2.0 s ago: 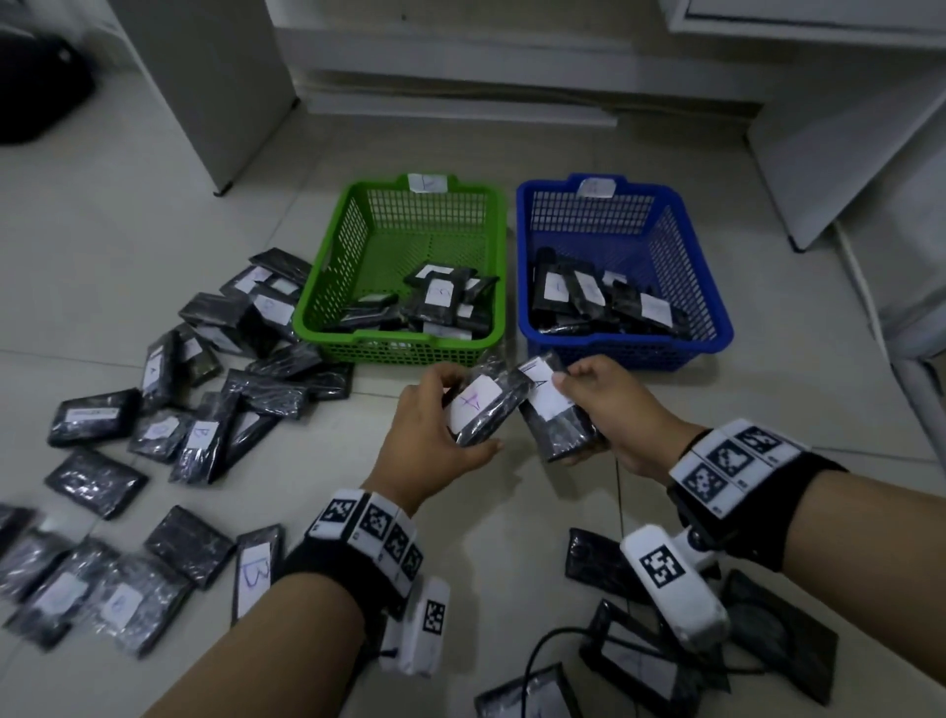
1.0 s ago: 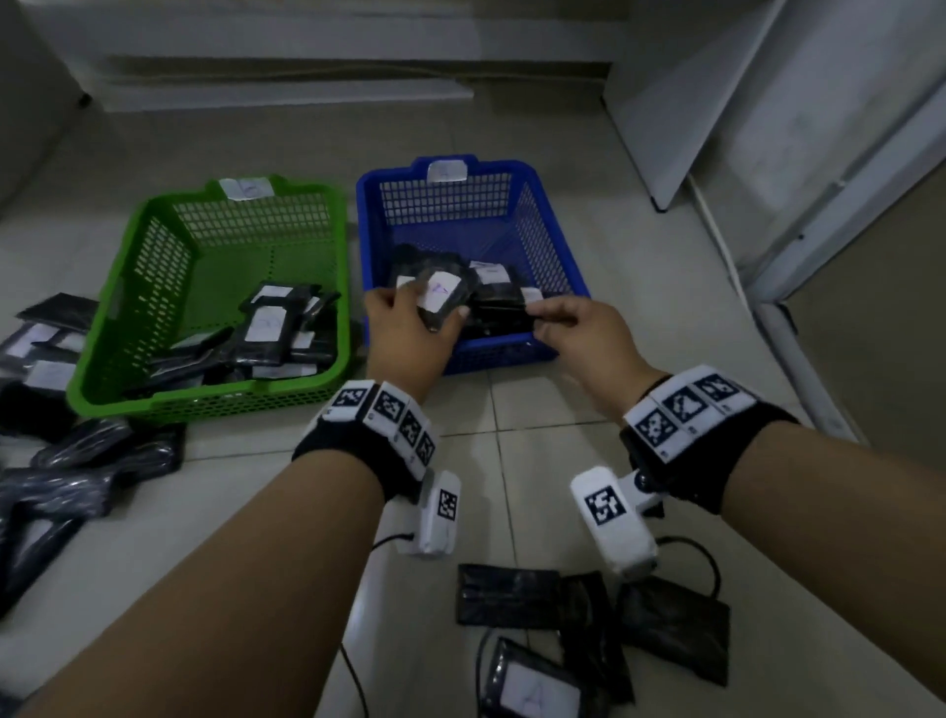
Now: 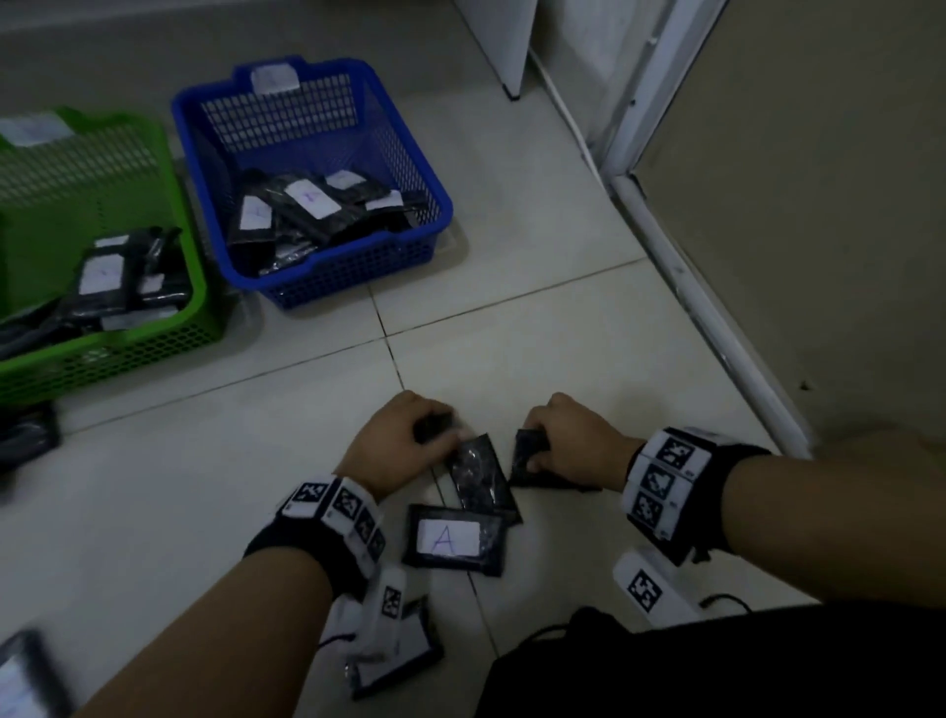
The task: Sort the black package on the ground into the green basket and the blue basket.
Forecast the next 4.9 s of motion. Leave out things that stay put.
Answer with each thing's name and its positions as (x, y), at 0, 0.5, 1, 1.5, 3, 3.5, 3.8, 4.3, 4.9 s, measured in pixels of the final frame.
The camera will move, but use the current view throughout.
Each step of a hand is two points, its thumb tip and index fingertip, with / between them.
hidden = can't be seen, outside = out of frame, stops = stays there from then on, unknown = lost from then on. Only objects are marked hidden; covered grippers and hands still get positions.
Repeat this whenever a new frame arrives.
black package labelled B: (432, 428) (348, 349) (297, 292) (89, 248) (84, 259) stops
black package labelled A: (540, 459) (405, 301) (354, 261) (269, 197) (247, 188) stops
black package labelled A: (454, 539) (454, 539) (454, 539) (454, 539) (311, 434) (248, 332) (258, 241) (296, 210) (298, 196)
black package labelled A: (482, 477) (482, 477) (482, 477) (482, 477) (353, 367) (295, 296) (313, 193) (331, 191) (333, 179)
left hand: (462, 433)/(454, 417) (340, 337)/(347, 323) (280, 291)/(255, 258) (114, 273)/(80, 235) (270, 442)/(271, 432) (202, 334)/(180, 316) (217, 244)/(184, 241) (274, 221)/(257, 198) (238, 348)/(253, 325)
right hand: (529, 467)/(527, 434) (432, 335)/(426, 302) (382, 290)/(381, 273) (272, 218)/(262, 195) (374, 383)/(358, 365) (312, 342)/(311, 316) (305, 225)/(311, 204) (347, 246)/(330, 204) (336, 351)/(305, 340)

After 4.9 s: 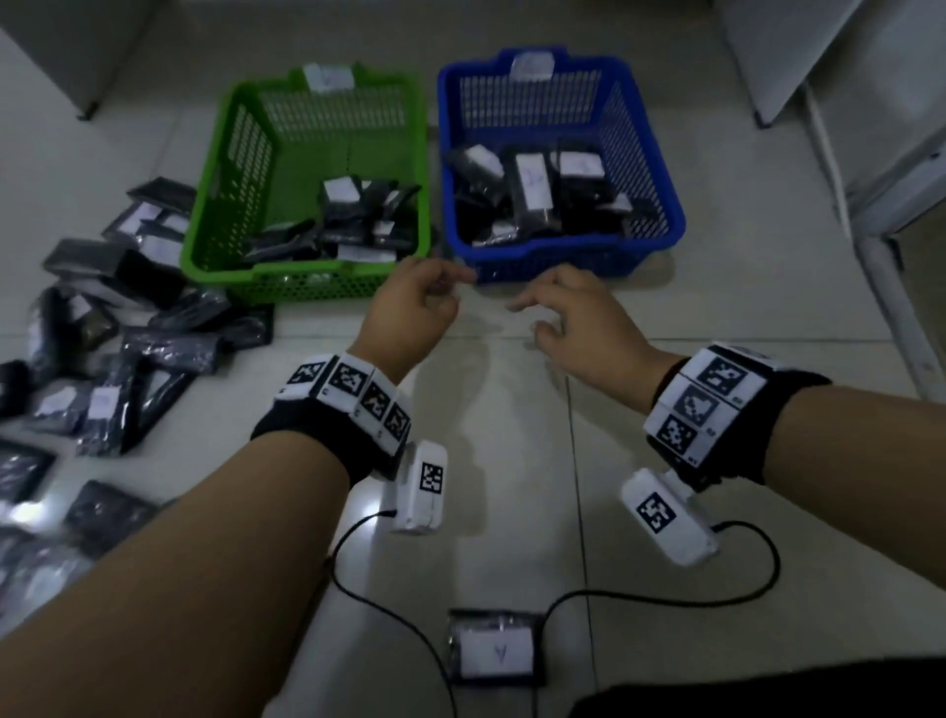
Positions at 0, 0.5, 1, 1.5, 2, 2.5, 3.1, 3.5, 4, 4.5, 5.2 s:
black package labelled A: (495, 647) (474, 660) (404, 548) (387, 437) (476, 294) (570, 168) (579, 153) stops
black package labelled A: hidden hidden (299, 593) (344, 451) (428, 326) (483, 213) (480, 179) stops
black package labelled B: (193, 526) (193, 526) (193, 526) (193, 526) (193, 526) (193, 526) (193, 526) (193, 526) (193, 526) (221, 522) (236, 239)
shiny wrapped package labelled B: (58, 578) (58, 578) (58, 578) (58, 578) (58, 578) (58, 578) (58, 578) (58, 578) (81, 567) (101, 557) (106, 270)
left hand: (449, 305)/(468, 288) (345, 530)/(366, 514) (329, 556)/(301, 531) (301, 412)/(295, 418) (393, 276)/(396, 275) (493, 214)/(459, 155) (463, 193)/(461, 171) (247, 384)/(260, 359) (119, 582)/(82, 538) (156, 569)/(50, 548) (159, 314)/(76, 240)
right hand: (534, 336)/(508, 316) (468, 620)/(450, 595) (419, 562)/(408, 522) (363, 424)/(375, 401) (481, 292)/(469, 255) (574, 195)/(584, 163) (568, 213)/(555, 188) (388, 359)/(357, 327) (231, 547)/(142, 523) (238, 518)/(215, 501) (243, 254)/(227, 233)

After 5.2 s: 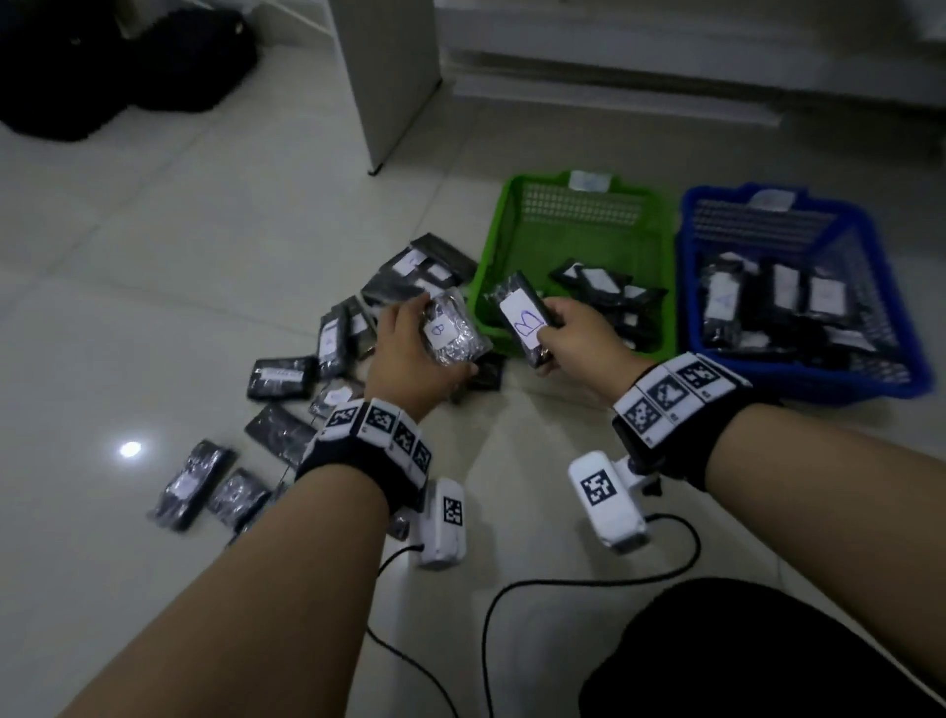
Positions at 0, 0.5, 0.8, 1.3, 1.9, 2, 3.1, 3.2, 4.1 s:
black package labelled B: (523, 317) (548, 260) (538, 246) (531, 190) stops
shiny wrapped package labelled B: (451, 329) (500, 293) (512, 292) hidden hidden hidden (502, 286) stops
thick black package labelled B: (393, 308) (393, 308) (393, 308) (406, 290) (422, 266) (438, 259) (533, 213) (534, 207) (533, 221)
black package labelled B: (428, 297) (428, 297) (428, 297) (428, 297) hidden hidden (471, 195) (476, 168) (430, 284)
left hand: (474, 368)/(427, 300) (508, 334)/(477, 266) (519, 322)/(501, 269) (395, 314)/(404, 276) (415, 231)/(416, 217) (406, 223)/(416, 219) (470, 191)/(448, 195) (473, 174)/(453, 173) (430, 292)/(405, 281)
right hand: (540, 334)/(525, 313) (561, 287)/(571, 271) (550, 275)/(541, 265) (474, 259)/(455, 256) (441, 259)/(442, 231) (461, 244)/(466, 223) (538, 201)/(537, 200) (528, 197)/(535, 193) (541, 240)/(536, 219)

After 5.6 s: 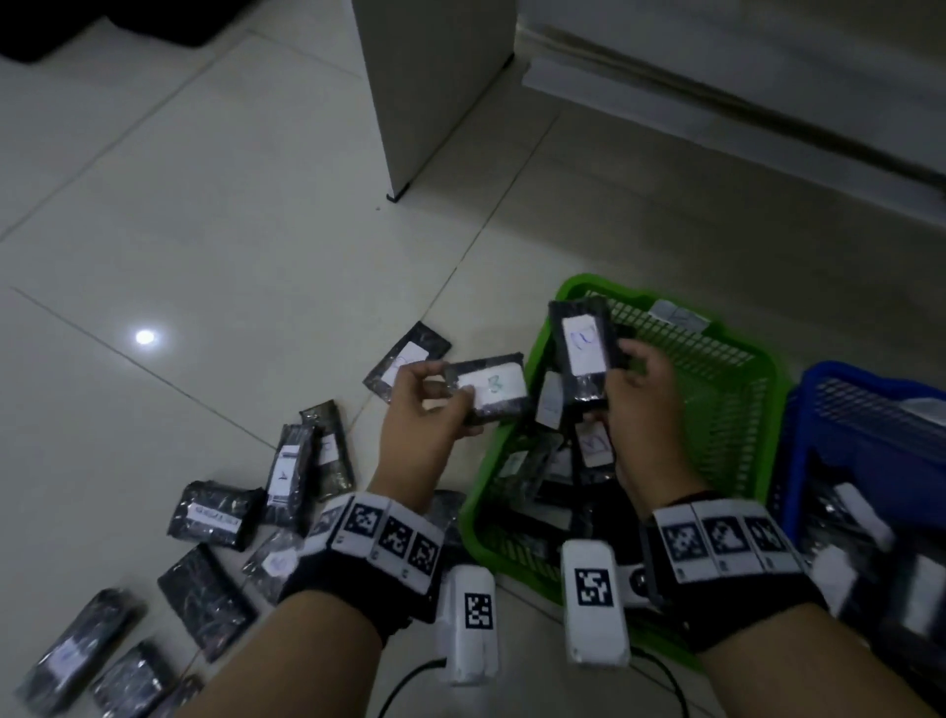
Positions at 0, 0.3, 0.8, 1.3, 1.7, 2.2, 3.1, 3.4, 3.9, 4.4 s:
black package labelled B: (488, 388) (550, 415) (550, 431) (550, 431) (550, 431) hidden hidden hidden hidden hidden
black package labelled B: (582, 349) (604, 398) (608, 408) stops
narrow black package labelled A: (290, 475) (290, 475) (290, 475) (283, 466) (295, 471) (373, 434) (854, 489) (895, 504) (879, 474) hidden
black package labelled B: (420, 509) (420, 509) (420, 509) (383, 502) (350, 459) (464, 406) (573, 424) stops
long black package labelled B: hidden (322, 597) (322, 597) (322, 597) (322, 597) (322, 597) (322, 597) (322, 597) (322, 597) (338, 576)
left hand: (473, 390)/(453, 373) (546, 417)/(516, 403) (355, 475)/(366, 462) (301, 503)/(252, 467) (304, 484)/(280, 476) (376, 441)/(376, 436) (809, 489)/(793, 443) (847, 502)/(837, 467) (644, 506)/(680, 500) (354, 621)/(315, 554)
right hand: (613, 378)/(615, 348) (617, 425)/(632, 408) (444, 479)/(419, 471) (400, 509)/(388, 487) (347, 492)/(367, 467) (484, 411)/(487, 402) (872, 558)/(861, 533) (860, 604)/(883, 555) (749, 601)/(748, 549) (428, 627)/(420, 564)

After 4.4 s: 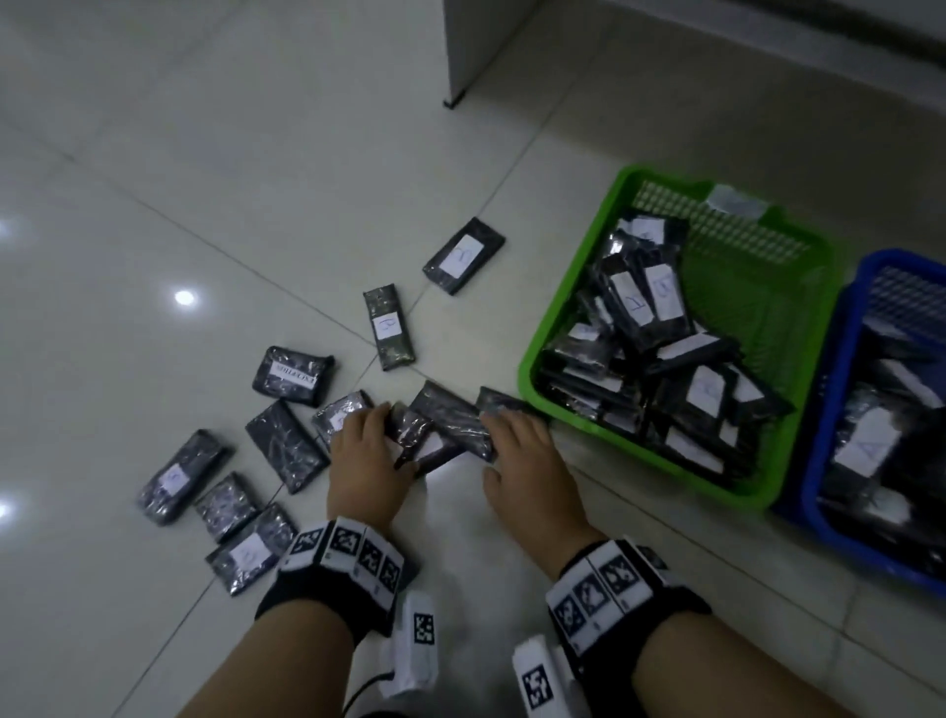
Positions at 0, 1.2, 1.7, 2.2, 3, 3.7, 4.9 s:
long black package labelled B: (405, 431) (611, 342) (613, 348) (613, 348) hidden hidden hidden
black package labelled B: (451, 419) (687, 331) (690, 334) (690, 334) hidden hidden hidden
black package with white label: (433, 450) (433, 450) (433, 450) (424, 437) (606, 317) (598, 313) hidden
black package labelled B: (507, 406) hidden (508, 415) (490, 426) (673, 321) (656, 319) hidden
small shiny package labelled B: (341, 416) (341, 416) (341, 416) (341, 416) (341, 416) (345, 433) (606, 328)
narrow olive-black package labelled B: (389, 326) (389, 326) (389, 326) (389, 326) (389, 326) (389, 326) (674, 293)
left hand: (419, 467)/(384, 411) (595, 345)/(580, 299) (423, 420)/(431, 398) (420, 455)/(407, 450) (603, 353)/(580, 303) (361, 447)/(334, 404) (620, 363)/(600, 302)
right hand: (489, 469)/(482, 417) (685, 371)/(684, 347) (525, 449)/(500, 421) (506, 456)/(497, 419) (668, 353)/(698, 311) (437, 407)/(417, 376) (677, 324)/(674, 297)

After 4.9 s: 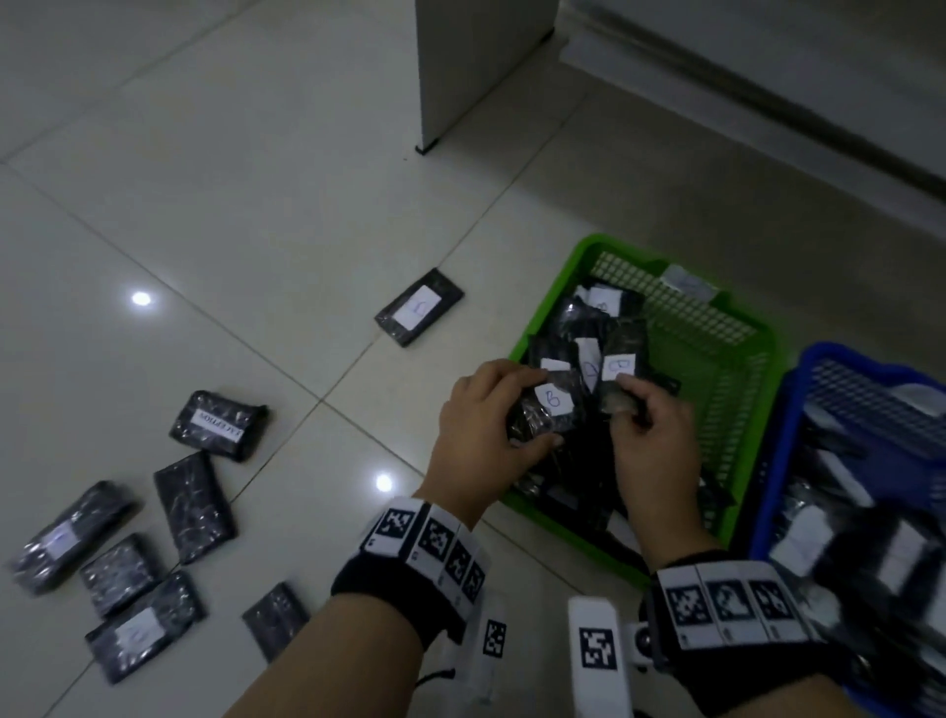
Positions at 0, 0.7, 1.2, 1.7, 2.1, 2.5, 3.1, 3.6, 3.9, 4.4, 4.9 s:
flat black package labelled B: (418, 306) (418, 306) (385, 328) (435, 353) (395, 390) (455, 371) (576, 391) hidden hidden hidden hidden
small shiny package labelled B: (550, 404) (572, 385) (572, 385) (572, 385) (572, 385) (572, 385) hidden hidden hidden hidden hidden
black package with printed label and red B: (219, 425) (198, 416) (253, 420) (304, 404) (306, 415) (376, 384) (514, 428) (514, 428) (514, 428) (514, 428) hidden
shiny black package labelled B: (145, 626) (145, 626) (145, 626) (145, 626) (145, 626) (145, 626) (145, 626) (163, 603) (184, 601) (214, 520) (461, 407)
black package labelled B: (276, 619) (276, 619) (276, 619) (276, 619) (276, 619) (276, 619) (276, 619) (253, 655) (244, 622) (246, 523) (529, 410)
left hand: (561, 444)/(545, 378) (273, 440)/(247, 401) (263, 451)/(207, 394) (253, 392)/(303, 408) (252, 399)/(292, 407) (381, 403)/(375, 380) (474, 448)/(463, 412) (162, 631)/(128, 604) (181, 631)/(121, 625) (186, 567)/(196, 545) (461, 440)/(428, 388)
right hand: (620, 406)/(619, 378) (369, 380)/(363, 345) (365, 380)/(355, 349) (422, 396)/(405, 348) (383, 418)/(396, 368) (444, 393)/(465, 371) (561, 460)/(564, 407) (261, 689)/(263, 616) (271, 634)/(254, 589) (280, 519)/(257, 499) (547, 424)/(564, 400)

